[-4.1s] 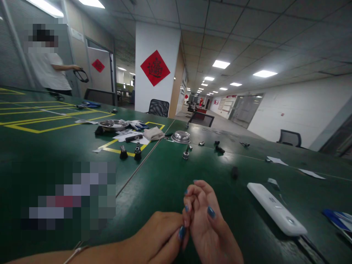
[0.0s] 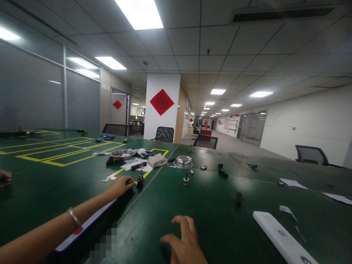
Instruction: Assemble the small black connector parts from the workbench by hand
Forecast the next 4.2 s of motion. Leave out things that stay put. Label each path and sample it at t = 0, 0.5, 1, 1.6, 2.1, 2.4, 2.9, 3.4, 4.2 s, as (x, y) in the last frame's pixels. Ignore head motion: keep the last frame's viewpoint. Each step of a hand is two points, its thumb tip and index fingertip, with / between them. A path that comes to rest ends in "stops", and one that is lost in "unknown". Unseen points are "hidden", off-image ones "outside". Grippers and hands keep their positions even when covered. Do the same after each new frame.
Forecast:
black cone-shaped connector: (131, 183) (164, 218) (169, 219) (178, 220) (171, 227) (170, 225) stops
left hand: (134, 185)/(133, 186) (166, 223)/(167, 224) (171, 245)/(179, 225) (176, 236)/(183, 220) (177, 236)/(181, 211) (176, 234)/(181, 211) (180, 235)/(179, 214) stops
right hand: (176, 249)/(162, 243) (179, 247)/(167, 223) (183, 245)/(172, 215) (188, 219)/(182, 213) (180, 231)/(169, 217) (179, 230)/(170, 215) (181, 229)/(172, 213) (180, 227)/(171, 217) (180, 229)/(169, 217)

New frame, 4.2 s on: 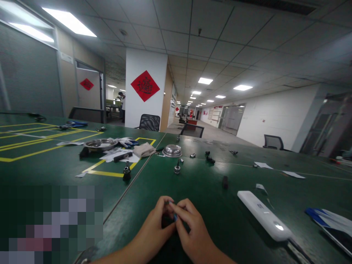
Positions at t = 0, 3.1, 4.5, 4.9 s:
black cone-shaped connector: (167, 219) (102, 168) stops
black threaded connector body: (127, 176) hidden (171, 213) (168, 219)
silver metal ring nut: (127, 170) hidden (180, 210) (180, 213)
right hand: (178, 219)/(166, 210) (185, 219)/(181, 200) (185, 205)/(177, 201) (178, 218)/(168, 212)

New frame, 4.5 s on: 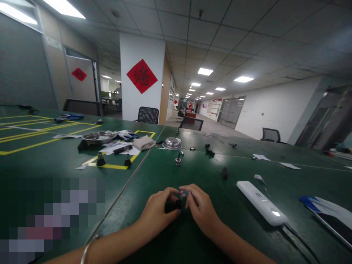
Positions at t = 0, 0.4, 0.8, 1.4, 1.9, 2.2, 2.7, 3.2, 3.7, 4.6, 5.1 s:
silver metal ring nut: (183, 199) (183, 201) (184, 204) (188, 197) (206, 187) (195, 185) (182, 198) stops
left hand: (176, 212)/(179, 197) (179, 212)/(179, 205) (178, 215)/(178, 206) (180, 215)/(180, 207) (180, 215)/(181, 206) (180, 215)/(181, 207) (179, 214)/(181, 203) (180, 209)/(180, 208) stops
right hand: (187, 194)/(179, 191) (181, 207)/(171, 202) (186, 200)/(176, 193) (192, 193)/(184, 193) (198, 184)/(196, 185) (197, 185)/(193, 183) (181, 204)/(176, 198) (183, 204)/(174, 197) (180, 205)/(175, 203) (182, 205)/(174, 197) (182, 206)/(174, 195)

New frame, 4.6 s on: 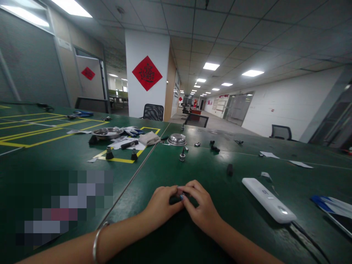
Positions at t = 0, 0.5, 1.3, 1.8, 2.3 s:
right hand: (186, 198)/(177, 190) (185, 199)/(178, 188) (187, 199)/(180, 185) (187, 198)/(180, 185) (187, 199)/(182, 180)

